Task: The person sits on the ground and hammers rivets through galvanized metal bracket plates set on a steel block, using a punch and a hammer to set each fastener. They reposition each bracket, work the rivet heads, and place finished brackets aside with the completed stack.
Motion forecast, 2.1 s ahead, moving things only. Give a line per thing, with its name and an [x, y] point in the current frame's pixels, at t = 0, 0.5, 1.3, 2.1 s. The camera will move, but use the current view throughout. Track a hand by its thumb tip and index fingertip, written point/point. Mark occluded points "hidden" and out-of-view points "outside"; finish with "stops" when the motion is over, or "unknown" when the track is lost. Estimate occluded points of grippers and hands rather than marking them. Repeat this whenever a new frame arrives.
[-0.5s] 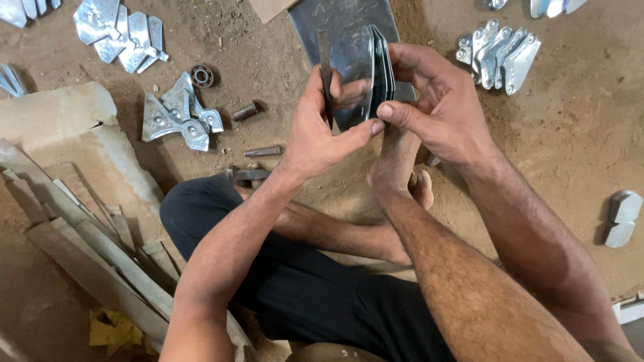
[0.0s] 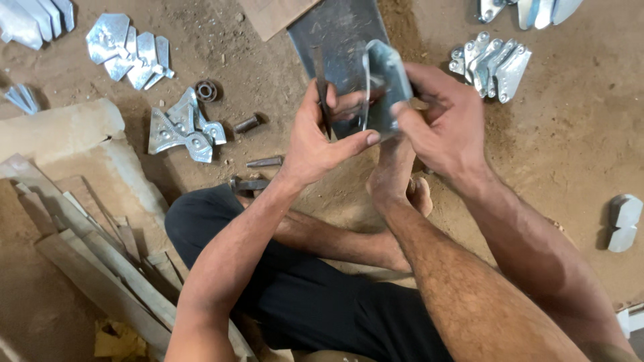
dark steel punch: [322, 93] [340, 98] [353, 137] [335, 119]
notched galvanized bracket plates: [388, 84] [577, 100] [556, 121] [556, 121]
galvanized bracket plate: [365, 90] [379, 101] [408, 148] [578, 91]
left hand: [372, 137]/[337, 104] [388, 164]/[354, 115] [390, 192]/[390, 130] [386, 146]/[363, 117]
right hand: [403, 105]/[398, 66] [564, 113]/[577, 86] [394, 216]/[426, 89] [585, 99]/[589, 98]

